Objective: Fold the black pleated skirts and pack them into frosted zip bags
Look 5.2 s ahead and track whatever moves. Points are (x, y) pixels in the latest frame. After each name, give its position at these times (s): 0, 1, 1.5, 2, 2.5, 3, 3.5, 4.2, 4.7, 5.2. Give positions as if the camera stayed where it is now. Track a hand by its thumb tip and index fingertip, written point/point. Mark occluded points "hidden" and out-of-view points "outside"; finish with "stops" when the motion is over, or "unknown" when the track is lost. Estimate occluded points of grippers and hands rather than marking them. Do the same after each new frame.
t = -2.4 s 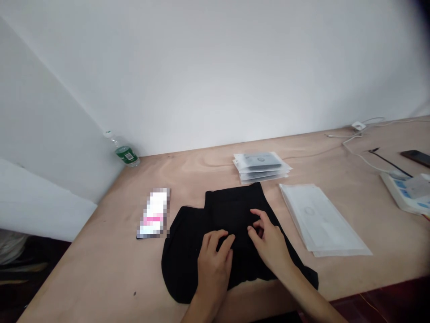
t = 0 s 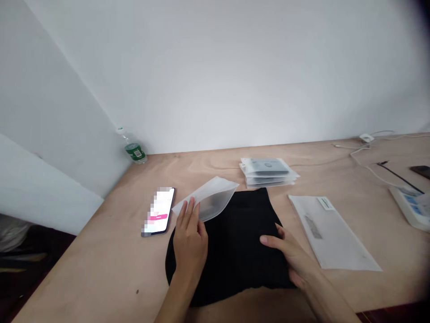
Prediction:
black skirt: (259, 239) (242, 229) (231, 221) (246, 220) (241, 231) (241, 230) (240, 230) (239, 223) (237, 236) (236, 234)
frosted zip bag with logo: (207, 199) (224, 213) (216, 213) (246, 218) (242, 231) (241, 231) (241, 231) (239, 224) (237, 236) (235, 233)
left hand: (198, 218)/(202, 202) (227, 244)/(246, 222) (222, 243)/(238, 219) (233, 253)/(257, 235) (221, 253)/(225, 256) (217, 250)/(217, 251) (203, 246)/(208, 248) (209, 248)/(216, 251) (194, 261)/(198, 261) (251, 239)/(238, 213)
right hand: (260, 238)/(255, 223) (247, 221)/(254, 215) (237, 222)/(241, 215) (247, 226)/(252, 219) (259, 278)/(251, 259) (222, 241)/(225, 216) (208, 257)/(207, 257) (222, 253)/(221, 257) (282, 255)/(275, 257) (237, 234)/(235, 213)

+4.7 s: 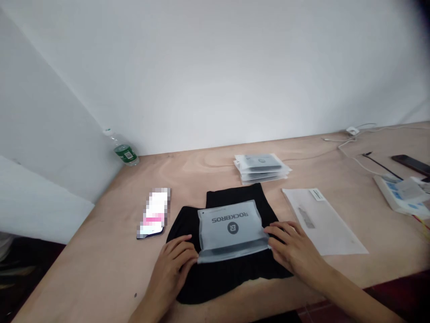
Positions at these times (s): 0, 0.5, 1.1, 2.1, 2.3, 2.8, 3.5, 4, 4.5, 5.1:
black skirt: (233, 232) (232, 230) (233, 232) (261, 159) (260, 159) (265, 162) stops
black skirt: (235, 265) (235, 265) (235, 265) (235, 265) (235, 265) (239, 240) (239, 243) (234, 244) (238, 242) (232, 237)
frosted zip bag with logo: (233, 232) (231, 230) (233, 232) (264, 160) (262, 160) (265, 163) stops
left hand: (192, 260)/(196, 259) (248, 234)/(234, 209) (224, 231)/(214, 209) (228, 249)/(229, 231) (226, 249)/(229, 231) (207, 198)/(205, 195) (210, 213)/(213, 211) (196, 299)/(200, 288) (182, 266)/(184, 266) (168, 246)/(164, 247)
right hand: (278, 247)/(271, 250) (234, 230)/(231, 209) (237, 257)/(229, 227) (275, 170)/(273, 166) (276, 172)/(274, 169) (266, 187)/(265, 187) (274, 199)/(269, 201) (300, 269)/(287, 258) (307, 246)/(302, 248) (285, 221)/(286, 217)

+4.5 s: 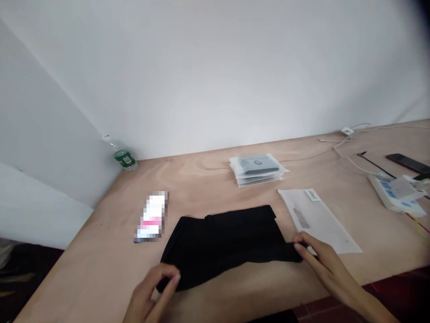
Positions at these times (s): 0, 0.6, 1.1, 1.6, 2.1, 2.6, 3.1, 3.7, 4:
black skirt: (228, 242) (224, 238) (224, 238) (240, 230) (242, 233) (237, 234) (239, 237) (241, 239) (239, 246)
frosted zip bag with barcode label: (316, 220) (316, 220) (316, 220) (316, 220) (316, 220) (316, 220) (316, 220) (285, 213) (237, 210)
left hand: (175, 267)/(177, 268) (163, 249)/(159, 249) (170, 252)/(160, 268) (224, 249)/(229, 249) (218, 249)/(199, 232) (229, 260)/(235, 237) (236, 265)/(248, 262) (239, 248)/(245, 230) (218, 226)/(224, 217)
right hand: (297, 246)/(293, 248) (277, 222)/(278, 218) (216, 242)/(209, 232) (237, 241)/(222, 231) (245, 243)/(229, 237) (255, 235)/(249, 224) (256, 232)/(255, 216) (276, 230)/(267, 216) (264, 230)/(247, 219)

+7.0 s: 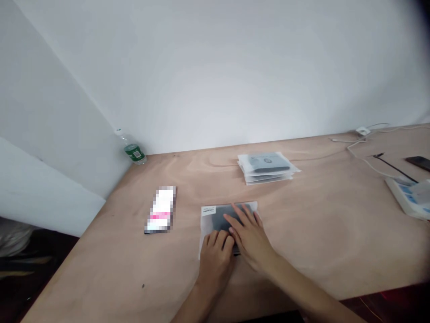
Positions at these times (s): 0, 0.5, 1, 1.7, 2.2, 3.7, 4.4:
black skirt: (233, 226) (232, 225) (232, 224) (231, 229) (234, 228) (232, 226) (262, 161)
frosted zip bag with barcode label: (230, 226) (230, 224) (231, 226) (229, 229) (233, 228) (231, 227) (264, 161)
left hand: (228, 244)/(233, 245) (216, 242)/(220, 240) (194, 249)/(200, 246) (193, 253)/(194, 258) (245, 246)/(236, 213) (190, 221)/(195, 204) (189, 217)/(194, 204)
right hand: (234, 227)/(225, 215) (226, 244)/(225, 215) (209, 252)/(202, 244) (270, 252)/(268, 255) (234, 233)/(233, 212) (237, 232)/(224, 222) (280, 167)/(258, 157)

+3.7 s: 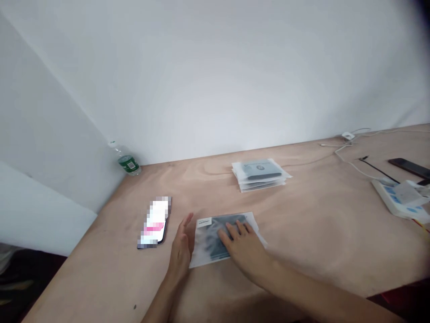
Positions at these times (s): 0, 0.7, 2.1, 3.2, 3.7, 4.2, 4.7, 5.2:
black skirt: (227, 236) (254, 169) (259, 168) (259, 168) (259, 168) (259, 167) (240, 246) (244, 262)
frosted zip bag with barcode label: (226, 238) (257, 169) (260, 169) (260, 169) (260, 169) (260, 169) (242, 250) (247, 262)
left hand: (185, 233)/(190, 215) (183, 229)/(188, 215) (228, 238)/(231, 222) (228, 238)/(231, 222) (227, 239)/(230, 225) (227, 239)/(230, 225) (205, 215)/(212, 214) (216, 223)/(213, 233)
right hand: (232, 242)/(220, 232) (272, 174)/(251, 165) (235, 227)/(226, 221) (234, 228)/(225, 221) (272, 182)/(270, 184) (269, 177)/(266, 177) (252, 217)/(251, 213) (225, 225)/(223, 229)

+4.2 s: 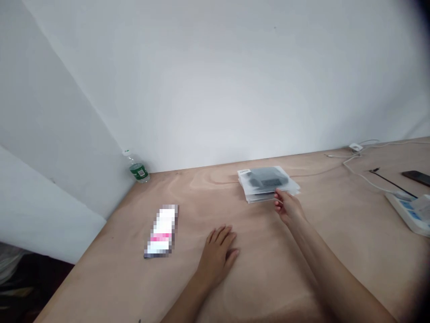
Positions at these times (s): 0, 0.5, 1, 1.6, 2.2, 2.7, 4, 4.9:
black skirt: (267, 178) (250, 259) (254, 277) (238, 274) (256, 271) (257, 268) (225, 264) (225, 263)
frosted zip bag with barcode label: (268, 179) (253, 263) (257, 277) (241, 273) (255, 274) (258, 268) (305, 239) (305, 239)
left hand: (236, 252)/(239, 236) (214, 225)/(220, 224) (225, 234)/(221, 244) (208, 239)/(205, 251) (216, 264)/(218, 273) (247, 261)/(239, 241) (216, 257)/(209, 247) (214, 261)/(201, 249)
right hand: (277, 188)/(274, 188) (262, 228)/(261, 224) (234, 236)/(232, 240) (261, 233)/(268, 242) (285, 252)/(289, 263) (278, 257)/(271, 244) (325, 231)/(322, 224) (264, 254)/(259, 236)

